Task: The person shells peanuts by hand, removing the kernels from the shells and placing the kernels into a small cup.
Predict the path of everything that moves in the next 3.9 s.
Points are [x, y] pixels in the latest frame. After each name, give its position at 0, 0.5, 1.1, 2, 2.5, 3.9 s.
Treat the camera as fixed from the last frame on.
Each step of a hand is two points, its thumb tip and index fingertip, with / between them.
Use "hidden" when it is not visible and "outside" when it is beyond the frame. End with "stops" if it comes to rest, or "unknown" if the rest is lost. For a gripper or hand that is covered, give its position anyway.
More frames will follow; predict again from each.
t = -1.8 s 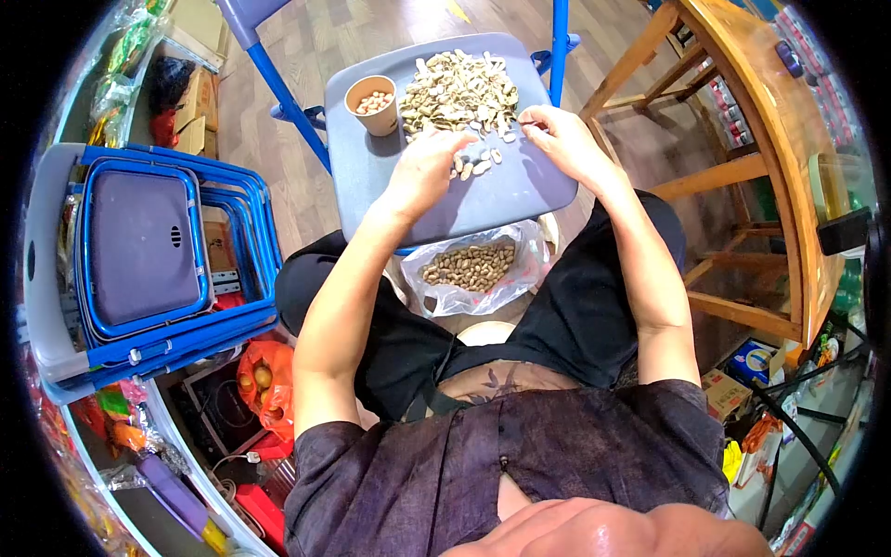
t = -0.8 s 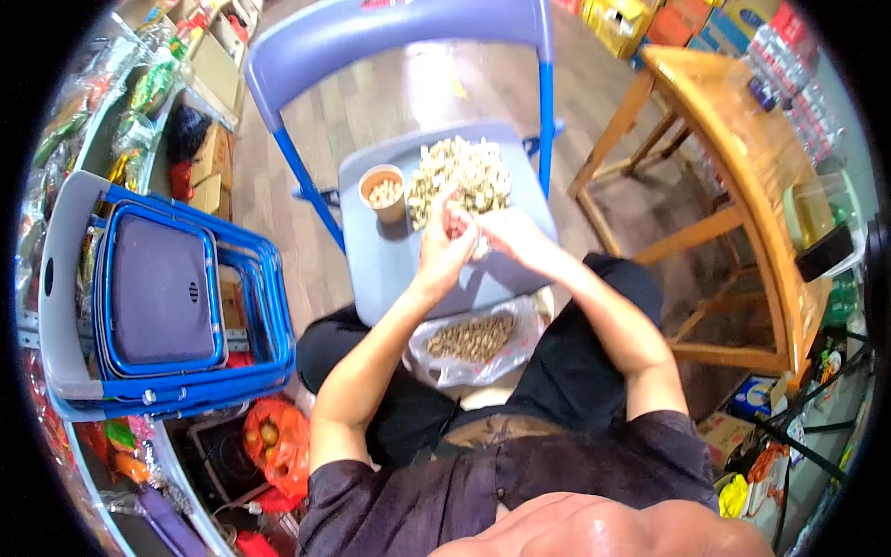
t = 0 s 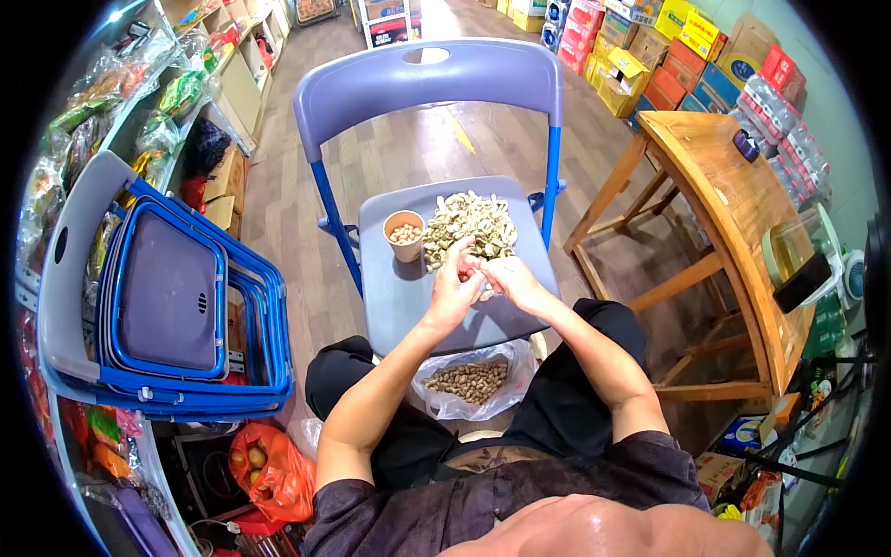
left hand: [481, 276]/[473, 239] [483, 265]/[465, 231] [479, 258]/[467, 232] [483, 260]/[469, 227] [485, 259]/[477, 241] [470, 261]/[471, 249]
right hand: [485, 262]/[493, 285] [489, 251]/[484, 273] [484, 248]/[478, 272] [485, 254]/[467, 271] [493, 264]/[478, 279] [475, 267]/[474, 280]

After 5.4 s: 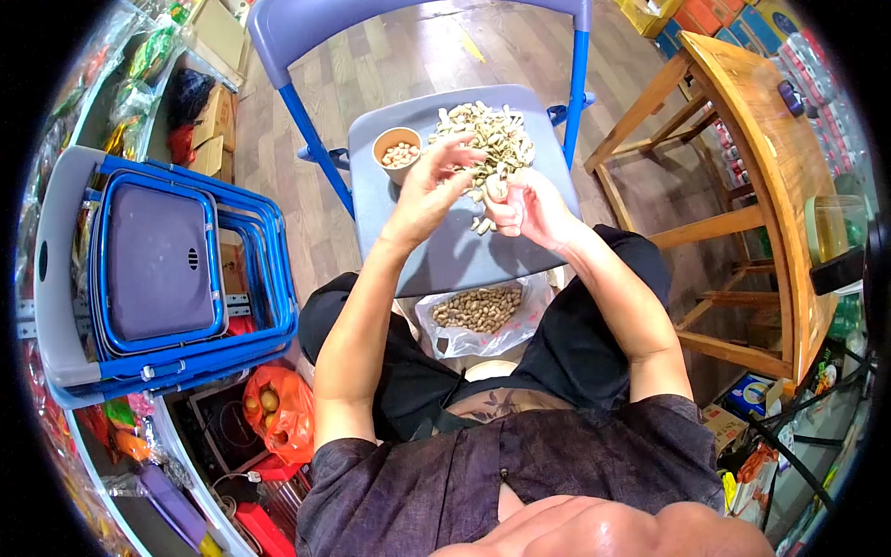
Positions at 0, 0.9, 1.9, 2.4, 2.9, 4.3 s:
left hand: [472, 177]/[475, 141] [493, 214]/[498, 177] [499, 184]/[490, 147] [494, 189]/[486, 143] [485, 180]/[474, 141] [440, 167]/[468, 165]
right hand: [511, 175]/[508, 198] [495, 202]/[496, 223] [505, 172]/[505, 198] [490, 183]/[497, 204] [490, 184]/[489, 209] [507, 149]/[517, 150]

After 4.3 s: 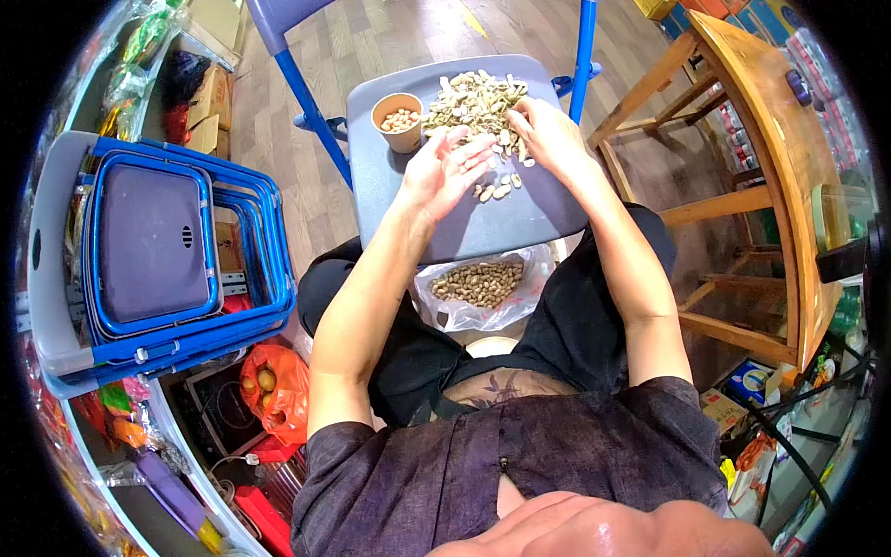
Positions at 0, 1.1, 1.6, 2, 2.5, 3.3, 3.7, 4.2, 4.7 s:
peanut in shell: [517, 180] [517, 180] [499, 185] [510, 153] [496, 147] [502, 144] [495, 141] [501, 145] [508, 155]
left hand: [442, 131]/[471, 131] [420, 94]/[417, 80] [447, 127]/[456, 113] [501, 176]/[510, 148] [492, 156]/[494, 147] [503, 150]/[486, 109] [497, 150]/[491, 120] [501, 152]/[479, 102] [505, 162]/[501, 120]
right hand: [512, 114]/[522, 117] [525, 161]/[525, 159] [508, 193]/[512, 190] [519, 148]/[535, 167] [519, 139]/[497, 171] [509, 134]/[496, 164] [505, 134]/[492, 169] [510, 134]/[507, 170] [515, 144]/[500, 176]

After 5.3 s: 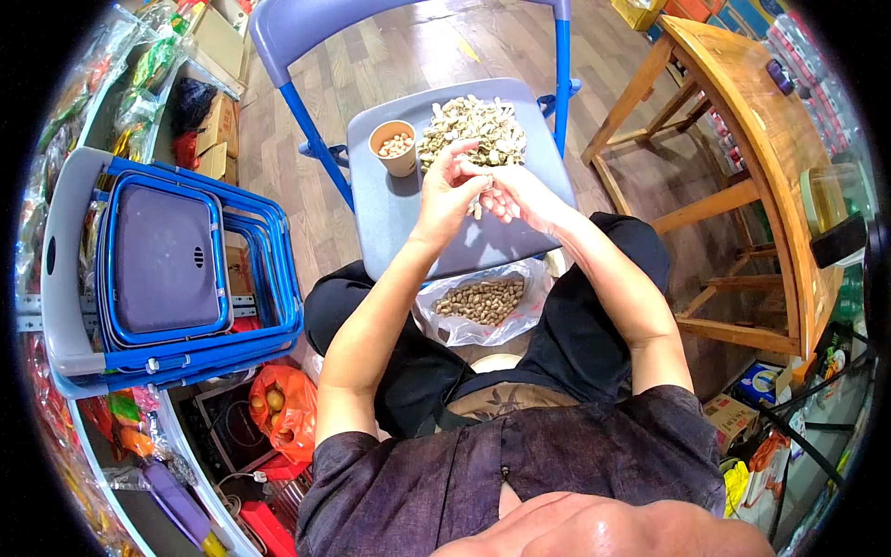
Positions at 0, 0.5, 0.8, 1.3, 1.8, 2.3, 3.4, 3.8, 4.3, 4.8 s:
peanut in shell: [490, 175] [476, 175] [472, 170] [474, 167] [471, 171] [472, 176] hidden hidden hidden hidden
left hand: [486, 182]/[477, 144] [465, 166]/[464, 144] [460, 164]/[467, 148] [460, 165]/[469, 160] [475, 175]/[464, 151] [471, 181]/[468, 155] [426, 152]/[431, 146] [481, 215]/[469, 207] [460, 212]/[454, 207] [452, 211]/[449, 203]
right hand: [485, 179]/[484, 200] [483, 169]/[472, 184] [479, 168]/[472, 185] [481, 165]/[477, 183] [476, 167]/[476, 185] [477, 171]/[479, 193] [520, 145]/[520, 142] [537, 157]/[534, 154] [492, 190]/[498, 186] [510, 172]/[499, 174]

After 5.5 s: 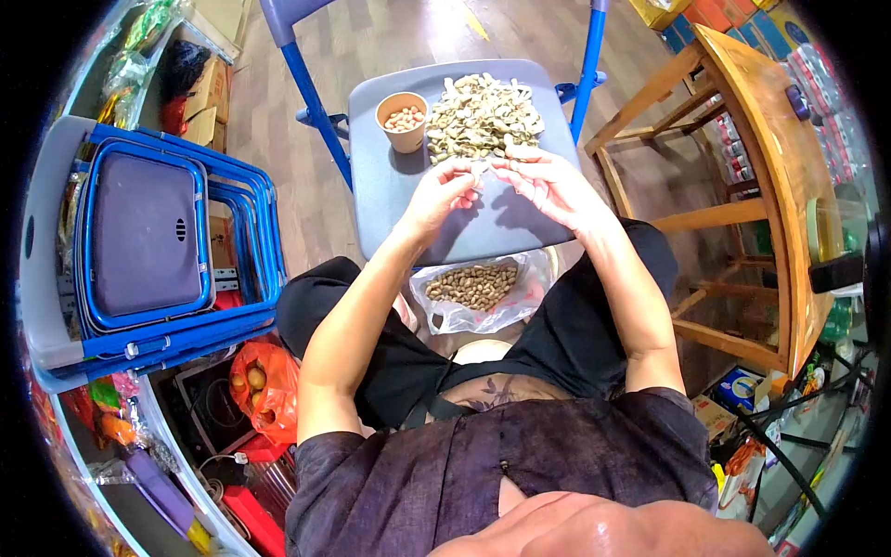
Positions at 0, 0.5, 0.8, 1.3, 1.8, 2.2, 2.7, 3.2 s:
left hand: [472, 178]/[477, 172] [468, 160]/[477, 164] [484, 161]/[490, 157] [490, 158]/[496, 145] [485, 161]/[486, 151] [486, 166]/[488, 158] stops
right hand: [523, 162]/[507, 151] [512, 145]/[504, 152] [506, 155]/[502, 165] [504, 163]/[502, 175] [500, 156]/[494, 177] [497, 154]/[492, 183] [491, 155]/[482, 185] [498, 155]/[487, 185]

